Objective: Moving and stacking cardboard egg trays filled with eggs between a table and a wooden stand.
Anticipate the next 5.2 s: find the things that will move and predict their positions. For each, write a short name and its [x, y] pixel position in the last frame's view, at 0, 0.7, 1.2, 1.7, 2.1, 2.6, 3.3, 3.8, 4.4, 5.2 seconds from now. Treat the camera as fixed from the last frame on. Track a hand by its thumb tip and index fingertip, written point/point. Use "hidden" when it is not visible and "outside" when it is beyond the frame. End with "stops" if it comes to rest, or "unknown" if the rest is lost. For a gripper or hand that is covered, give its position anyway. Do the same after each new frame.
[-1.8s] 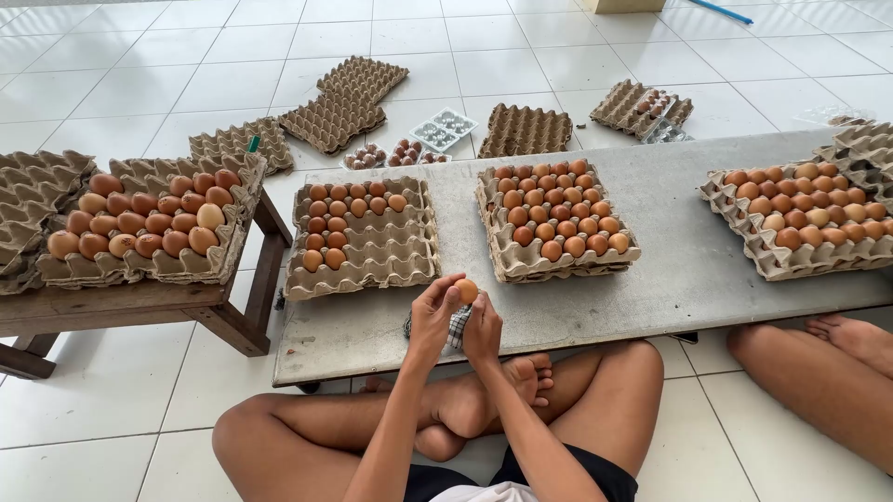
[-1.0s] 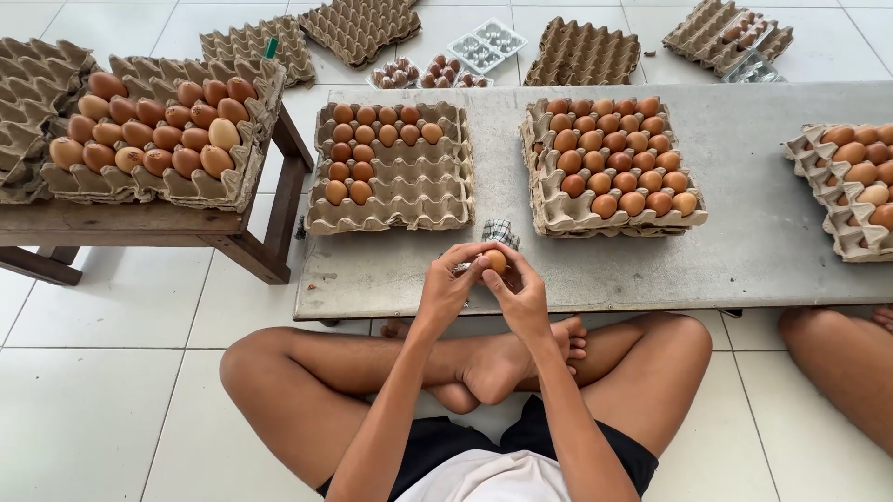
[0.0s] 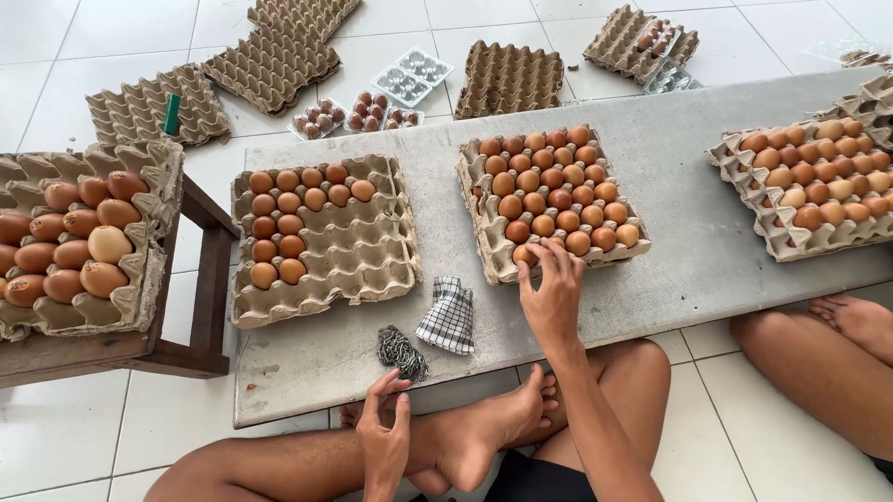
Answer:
brown egg: [525, 255] [529, 254] [532, 258] [532, 258] [534, 258] [528, 258] [529, 266] [524, 275] [514, 283] [501, 304]
cardboard tray full of eggs: [553, 198] [553, 198] [553, 198] [556, 207] [562, 208] [562, 208] [562, 209] [559, 213] [550, 219] [541, 228]
left hand: [402, 397]/[397, 372] [414, 387]/[405, 366] [433, 356]/[418, 334] [495, 187]/[472, 191] [510, 193]/[478, 187] [507, 205]/[474, 190] [499, 212]/[464, 188] [494, 216]/[458, 194] [486, 220]/[448, 195] [468, 234]/[433, 210]
right hand: [521, 264]/[530, 246] [524, 250]/[537, 241] [652, 199]/[642, 194] [620, 175]/[615, 173] [625, 182]/[615, 173] [632, 187]/[625, 175] [636, 186]/[628, 172] [636, 186]/[625, 171] [629, 193]/[619, 178] [622, 201]/[613, 183]

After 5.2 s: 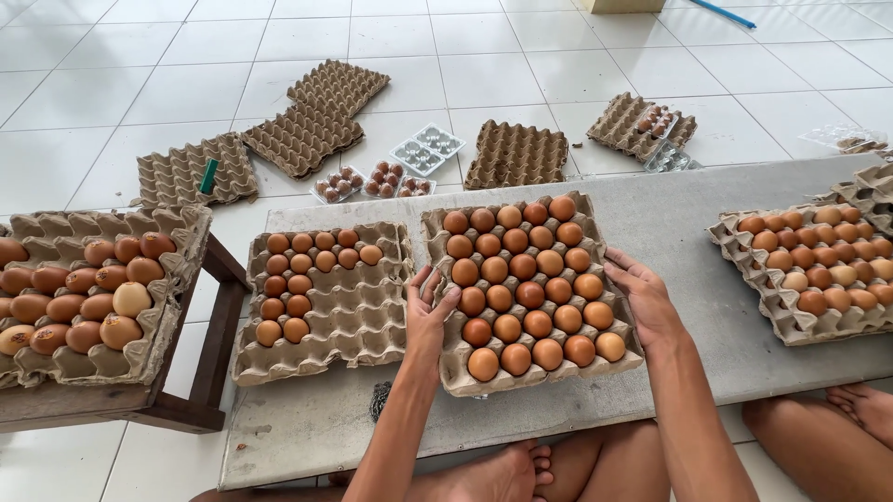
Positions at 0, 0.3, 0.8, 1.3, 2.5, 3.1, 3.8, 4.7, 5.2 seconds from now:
brown egg: [483, 364] [470, 375] [442, 390] [413, 407] [340, 453] [334, 456] [314, 482] outside outside
cardboard tray full of eggs: [529, 291] [517, 295] [490, 306] [460, 317] [389, 345] [385, 347] [364, 366] [331, 389] [304, 419]
left hand: [457, 293]/[427, 269] [443, 301]/[412, 276] [414, 313]/[385, 287] [384, 325]/[354, 300] [310, 369]/[274, 343] [302, 370]/[270, 343] [278, 395]/[248, 366] [231, 427]/[213, 397] [194, 471]/[176, 438]
right hand: [605, 270]/[598, 252] [594, 272]/[585, 254] [562, 278]/[555, 259] [530, 283]/[526, 262] [459, 300]/[459, 277] [454, 301]/[454, 277] [437, 319]/[436, 295] [408, 331]/[407, 307] [383, 350]/[383, 324]

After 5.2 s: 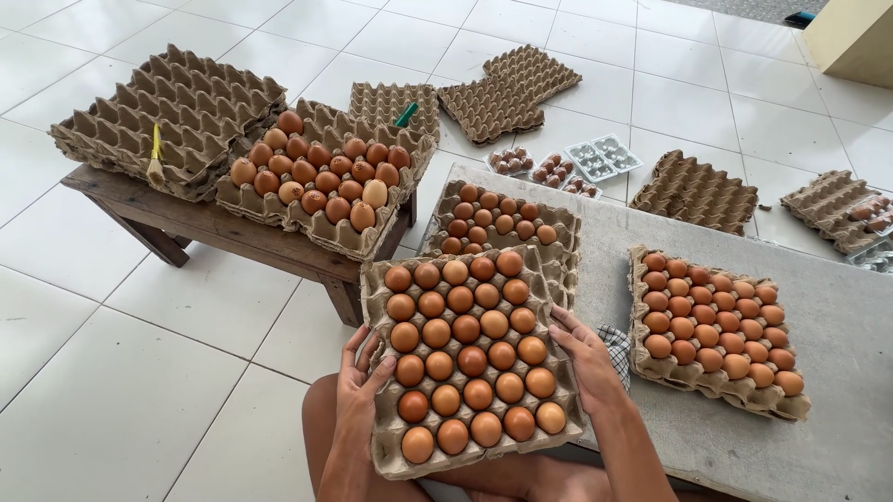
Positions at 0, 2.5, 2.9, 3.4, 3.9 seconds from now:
brown egg: [417, 445] [196, 453] [221, 435] [244, 423] [253, 425]
cardboard tray full of eggs: [469, 357] [237, 366] [247, 364] [254, 354] [252, 356]
right hand: [551, 329]/[549, 306] [293, 320]/[295, 310] [294, 313]/[308, 312] [299, 303]/[315, 316] [293, 310]/[297, 302]

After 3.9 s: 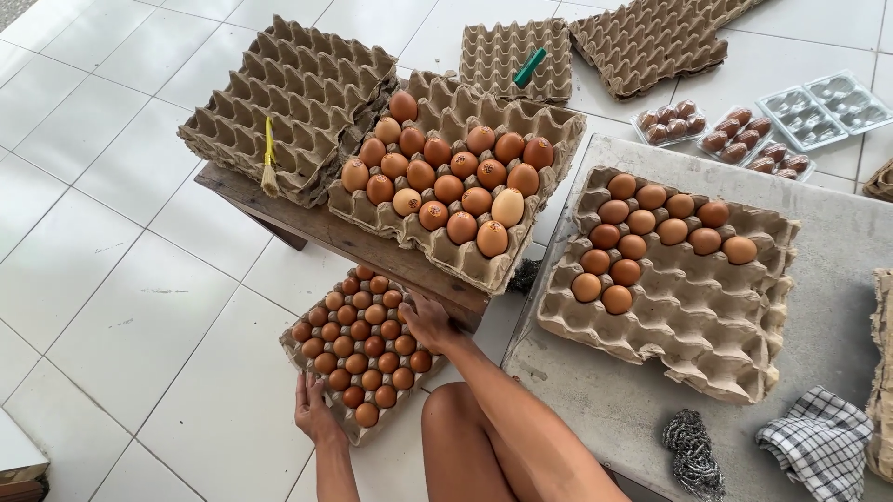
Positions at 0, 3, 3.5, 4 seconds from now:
right hand: [403, 304]/[405, 290] [470, 331]/[460, 330] [557, 394]/[543, 392] [559, 394]/[546, 391]

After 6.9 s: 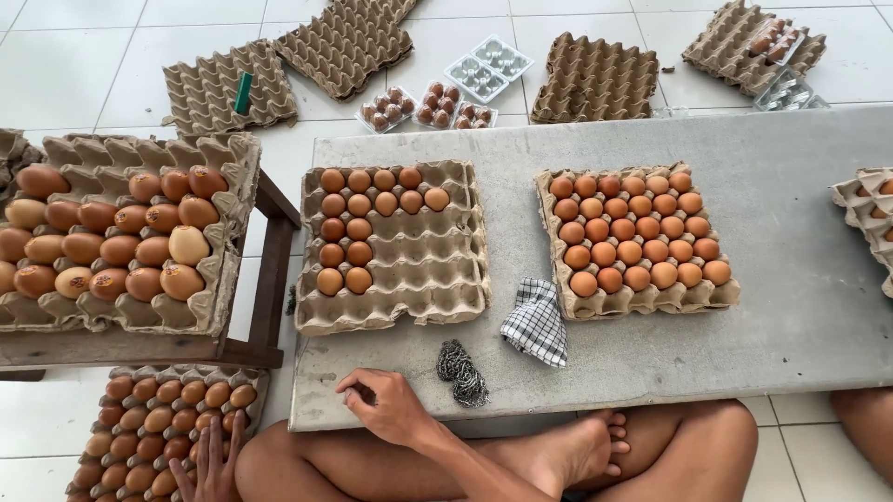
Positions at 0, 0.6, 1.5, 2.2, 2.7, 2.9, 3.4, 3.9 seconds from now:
empty cardboard egg tray: [11, 156] [11, 156] [11, 156] [11, 156] [11, 156] [11, 156] [11, 156] outside
left hand: [229, 447]/[236, 412] [221, 454]/[228, 417] [235, 407]/[251, 374] [222, 398]/[229, 371] [272, 407]/[254, 390] [298, 367]/[295, 341] [23, 343]/[14, 326] outside

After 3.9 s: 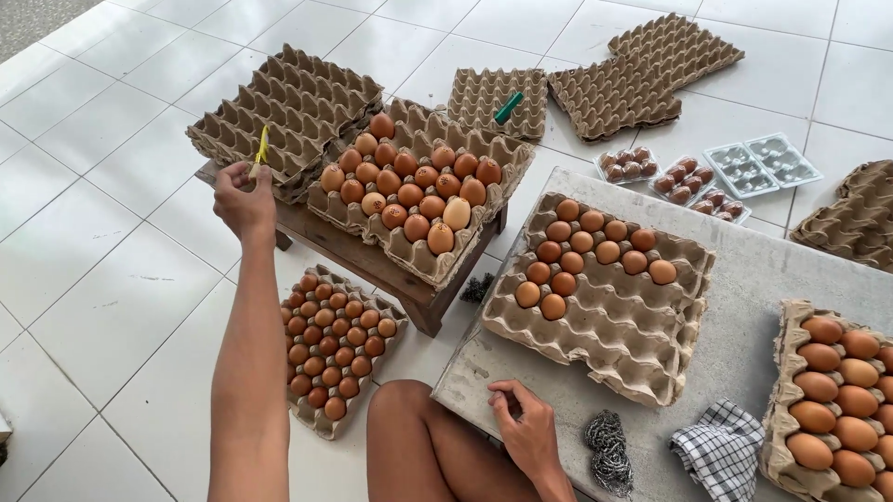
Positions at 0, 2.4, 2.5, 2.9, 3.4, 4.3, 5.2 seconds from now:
cardboard tray full of eggs: [840, 404] [840, 404] [840, 404] [840, 404] [840, 404] [836, 434] [802, 448]
empty cardboard egg tray: [286, 114] hidden hidden outside outside outside outside
small yellow-handled brush: [260, 153] hidden hidden outside outside [697, 489] outside
right hand: [497, 397]/[489, 394] [547, 411]/[535, 399] [617, 428]/[596, 387] outside outside outside outside

